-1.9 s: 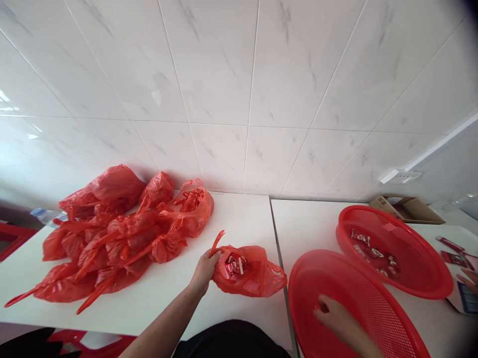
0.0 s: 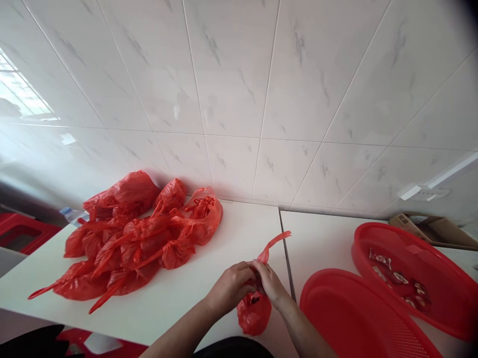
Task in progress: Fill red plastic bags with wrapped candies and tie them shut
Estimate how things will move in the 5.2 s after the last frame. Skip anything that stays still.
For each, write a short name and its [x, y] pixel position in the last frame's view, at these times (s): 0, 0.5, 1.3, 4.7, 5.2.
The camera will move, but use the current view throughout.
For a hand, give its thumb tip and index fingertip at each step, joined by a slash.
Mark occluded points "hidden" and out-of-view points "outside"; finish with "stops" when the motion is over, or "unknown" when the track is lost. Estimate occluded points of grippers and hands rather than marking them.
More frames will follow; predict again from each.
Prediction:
red plastic bag of candies: [254, 306] [250, 302] [250, 301] [178, 251] [178, 251]
red bag stuffed with spare bags: [203, 215] [203, 215] [203, 215] [226, 246] [232, 229]
left hand: [252, 290]/[258, 293] [245, 274]/[244, 275] [230, 292]/[230, 295] [225, 242]/[230, 244] [172, 206]/[168, 204]
right hand: [254, 259]/[246, 273] [263, 270]/[247, 278] [272, 268]/[265, 264] [244, 244]/[242, 242] [240, 228]/[240, 230]

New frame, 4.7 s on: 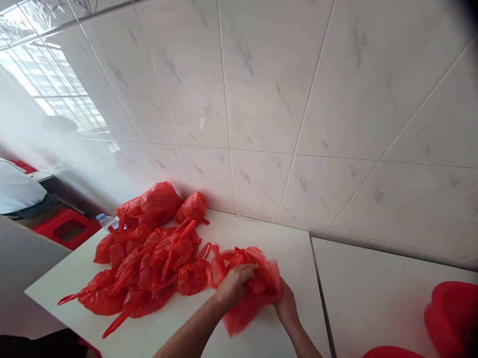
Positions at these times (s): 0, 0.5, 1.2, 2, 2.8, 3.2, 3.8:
red bag stuffed with spare bags: [250, 288] [256, 261] [234, 227] stops
red plastic bag: hidden [207, 230] [273, 294] [277, 342] [282, 333] [292, 331] [263, 324]
red plastic bag: hidden [198, 229] [261, 264] [262, 276] stops
small crumpled red plastic bag: hidden [211, 224] [264, 259] hidden hidden hidden hidden
left hand: [248, 278]/[254, 282] [192, 236]/[188, 232] [251, 260]/[250, 256] [275, 327]/[275, 335] [277, 326]/[271, 329] [247, 288]/[234, 296] [249, 307]/[248, 281]
right hand: [270, 282]/[267, 278] [265, 258]/[264, 260] [295, 349]/[291, 354] [289, 338]/[290, 335] [292, 345]/[297, 315] [337, 315]/[329, 308] [281, 348]/[282, 350]

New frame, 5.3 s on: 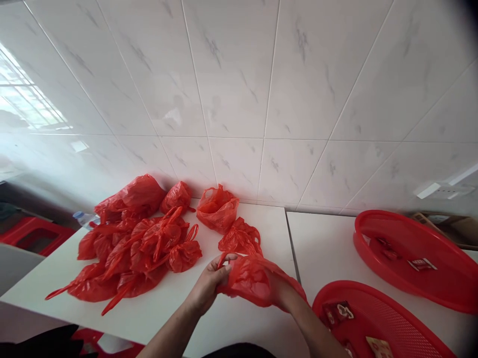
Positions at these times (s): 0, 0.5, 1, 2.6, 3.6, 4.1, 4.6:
red plastic bag: [255, 279] [268, 284] [270, 281] [260, 288] [262, 290] [256, 289] [256, 289]
handful of wrapped candies: [338, 313] [338, 313] [339, 321] [252, 286] [252, 288] [250, 288] [247, 288]
handful of wrapped candies: [333, 342] [333, 342] [333, 342] [333, 342] hidden [281, 283] [245, 277]
left hand: [232, 266]/[237, 259] [239, 287]/[241, 252] [247, 284]/[242, 249] [247, 285]/[243, 250] [245, 290]/[242, 253] [243, 291]/[239, 253] [237, 280]/[236, 248]

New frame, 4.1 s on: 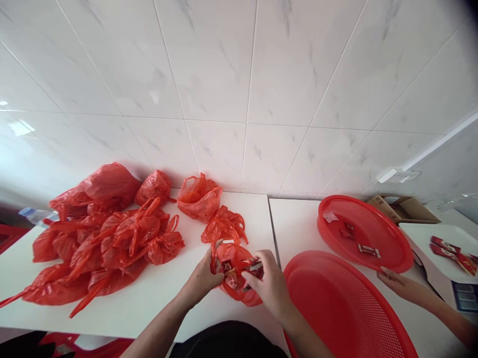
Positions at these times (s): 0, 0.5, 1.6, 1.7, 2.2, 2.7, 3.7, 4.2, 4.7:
red plastic bag: [238, 273] [238, 273] [247, 297] [248, 298] [247, 294] [245, 290] [248, 296] [170, 225] [164, 212]
handful of wrapped candies: [254, 270] [220, 266] hidden hidden hidden hidden hidden hidden hidden
left hand: [225, 276]/[221, 241] [218, 267]/[218, 237] [239, 285]/[242, 282] [242, 291]/[246, 289] [231, 273]/[238, 267] [232, 279]/[237, 278] [233, 298]/[241, 285] [158, 221]/[171, 215] [214, 242]/[215, 240]
right hand: [248, 270]/[253, 259] [265, 276]/[264, 279] unknown

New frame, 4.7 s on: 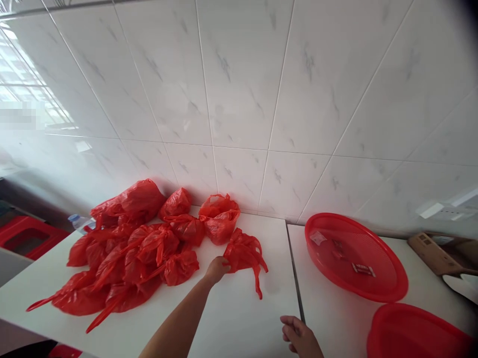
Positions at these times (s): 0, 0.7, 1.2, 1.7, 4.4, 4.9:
red plastic bag: [243, 254] [248, 308] [258, 313] [247, 309] [262, 306] [262, 311]
left hand: [230, 267]/[231, 265] [226, 275]/[222, 268] [258, 312]/[260, 304] [236, 279]/[235, 289] [237, 286]/[239, 292] [238, 292]/[238, 298]
right hand: [284, 327]/[279, 323] [273, 321]/[267, 313] [277, 299]/[265, 291] [268, 318]/[274, 320] [317, 351]/[318, 327] [326, 347]/[320, 336]

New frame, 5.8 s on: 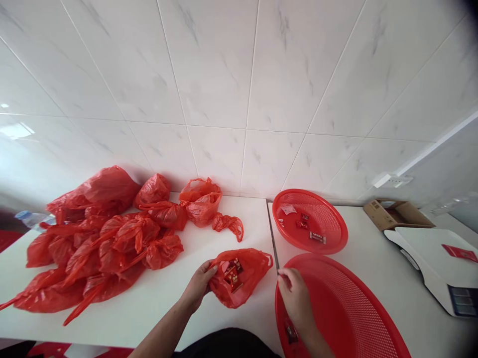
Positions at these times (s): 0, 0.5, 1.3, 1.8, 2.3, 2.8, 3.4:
red plastic bag: [239, 275] [237, 275] [233, 266] [236, 258] [242, 308] [240, 303] [243, 296]
few dark red wrapped candies: [291, 332] [266, 304] [232, 267] hidden hidden hidden hidden
left hand: [220, 265]/[222, 264] [219, 275]/[216, 254] [196, 250]/[202, 239] [212, 249]/[228, 238] [240, 283]/[246, 277] [229, 274]/[231, 274] [226, 280]/[227, 281]

